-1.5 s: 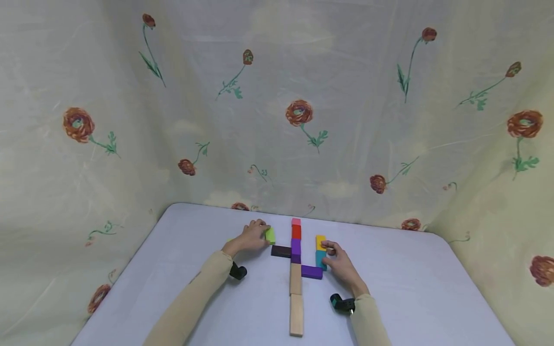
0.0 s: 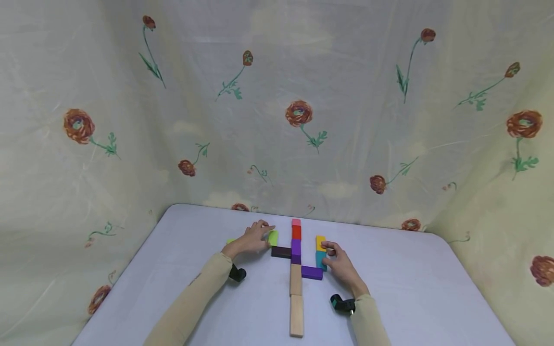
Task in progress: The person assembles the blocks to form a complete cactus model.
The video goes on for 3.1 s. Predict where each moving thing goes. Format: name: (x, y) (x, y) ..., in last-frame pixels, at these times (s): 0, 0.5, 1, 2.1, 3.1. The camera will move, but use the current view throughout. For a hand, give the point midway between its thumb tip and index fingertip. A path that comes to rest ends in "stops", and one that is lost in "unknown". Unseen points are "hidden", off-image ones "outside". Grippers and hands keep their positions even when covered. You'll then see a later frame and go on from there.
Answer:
small light green cube: (230, 242) (230, 242) (232, 244) (250, 234) (269, 226)
left hand: (278, 232) (254, 228) (242, 238) (256, 229) (275, 223)

